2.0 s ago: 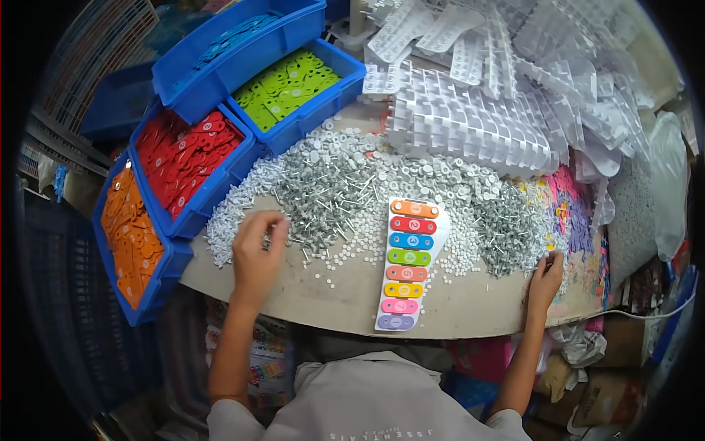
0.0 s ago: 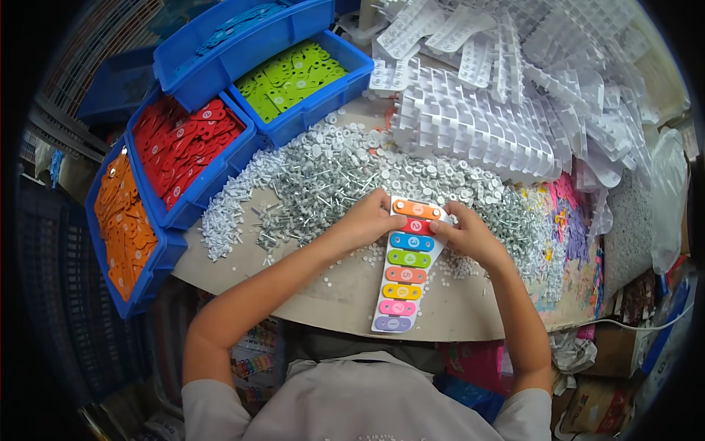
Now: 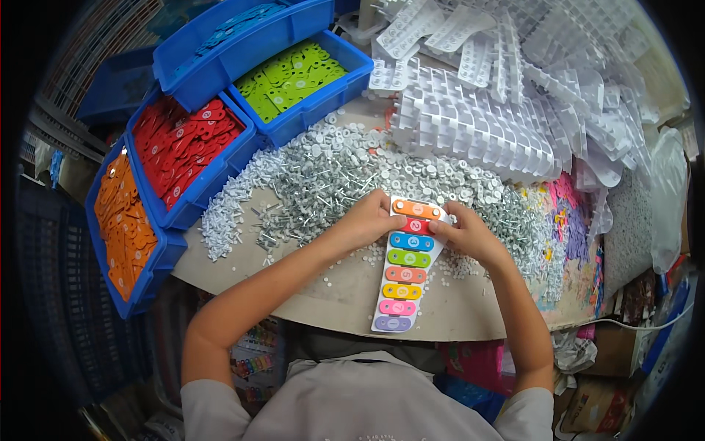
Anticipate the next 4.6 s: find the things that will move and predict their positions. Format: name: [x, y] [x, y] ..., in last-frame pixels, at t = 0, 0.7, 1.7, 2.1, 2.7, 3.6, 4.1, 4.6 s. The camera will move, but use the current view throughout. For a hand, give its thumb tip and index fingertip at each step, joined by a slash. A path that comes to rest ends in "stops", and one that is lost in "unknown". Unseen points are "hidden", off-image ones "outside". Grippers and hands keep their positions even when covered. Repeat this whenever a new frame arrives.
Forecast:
small white plastic pin: hidden hidden hidden [460, 253] [431, 243] stops
left hand: [404, 220]/[392, 211] [307, 203]/[305, 199] [255, 193]/[261, 184] [253, 191]/[256, 184] [383, 239]/[386, 237] [401, 239]/[390, 214] [364, 222]/[358, 205] [266, 187]/[265, 184]
right hand: [430, 225]/[440, 217] [550, 261]/[549, 266] [546, 281]/[547, 284] [464, 257]/[468, 256] [431, 243]/[442, 242] [423, 240]/[437, 223] [486, 242]/[498, 227] [545, 280]/[549, 274]

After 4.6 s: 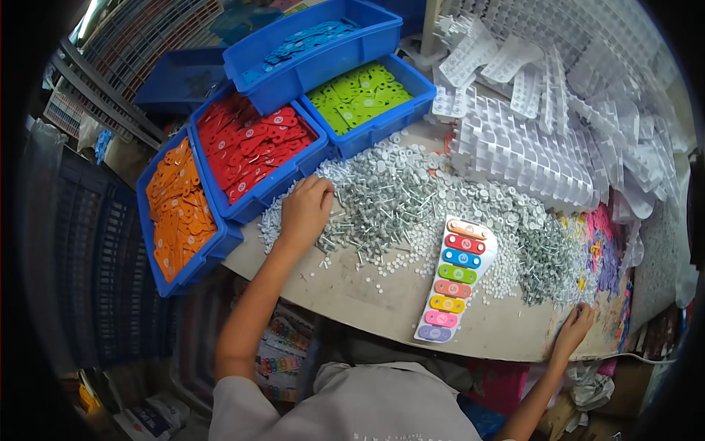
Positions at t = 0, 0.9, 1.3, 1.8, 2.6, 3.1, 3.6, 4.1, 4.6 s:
small white plastic pin: hidden hidden [495, 280] [473, 275] hidden hidden [472, 277] stops
left hand: [329, 195]/[328, 191] [334, 197]/[335, 192] [329, 214]/[324, 209] [430, 271]/[435, 267] [446, 272]/[441, 259] [445, 271]/[442, 258] [304, 228]/[307, 227] [321, 193]/[319, 190] [335, 213]/[333, 208]
right hand: [576, 310]/[580, 304] [560, 293]/[565, 286] [498, 287]/[500, 282] [474, 279]/[480, 277] [472, 275]/[469, 280] [485, 277]/[482, 279] [577, 314]/[586, 306] [579, 312]/[582, 309] [499, 294]/[505, 295]

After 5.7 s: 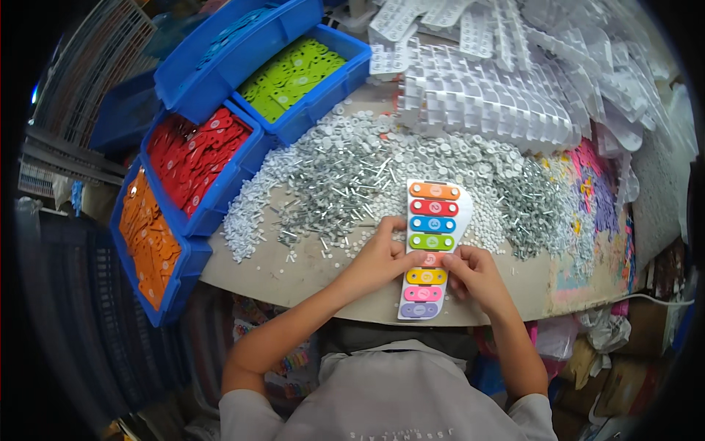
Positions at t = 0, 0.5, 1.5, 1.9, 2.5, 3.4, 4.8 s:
left hand: [424, 256]/[407, 231] [428, 253]/[418, 234] [272, 203]/[268, 201] [271, 200]/[266, 200] [266, 209]/[264, 206] [393, 280]/[399, 274] [412, 276]/[404, 246]
right hand: [446, 257]/[446, 270] [443, 254]/[444, 267] [567, 261]/[571, 257] [570, 254]/[574, 253] [570, 248]/[572, 246] [532, 260]/[531, 258] [450, 270]/[453, 263]

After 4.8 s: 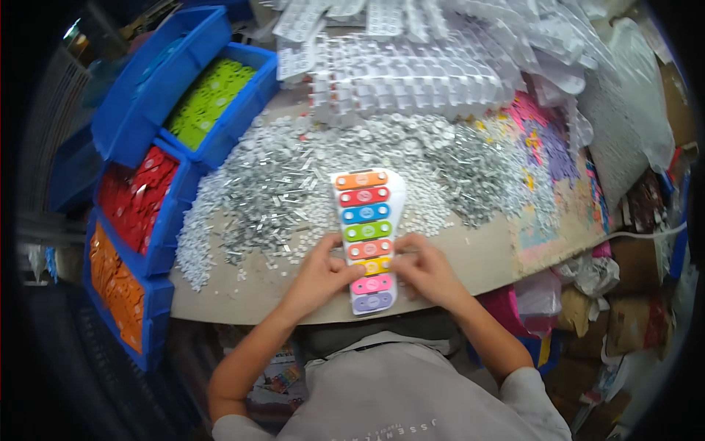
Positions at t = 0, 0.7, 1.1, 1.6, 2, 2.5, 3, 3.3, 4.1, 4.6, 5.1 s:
small white plastic pin: hidden hidden hidden hidden hidden hidden hidden hidden [274, 274] [371, 311] [374, 306]
left hand: [364, 269]/[352, 241] [208, 253]/[206, 251] [210, 266]/[208, 260] [349, 297]/[351, 292] [363, 291]/[367, 283] [377, 285]/[372, 250] [368, 282]/[361, 255] [223, 262]/[222, 260] [276, 278]/[269, 267] [367, 318]/[368, 310] [370, 311]/[370, 301]
right hand: [404, 255]/[406, 248] [535, 221]/[538, 223] [532, 226]/[533, 226] [403, 282]/[403, 281] [397, 284]/[398, 283] [394, 284]/[400, 282] [425, 267]/[429, 267] [545, 216]/[553, 204] [548, 214]/[551, 215] [412, 292]/[416, 294] [396, 299]/[403, 297]

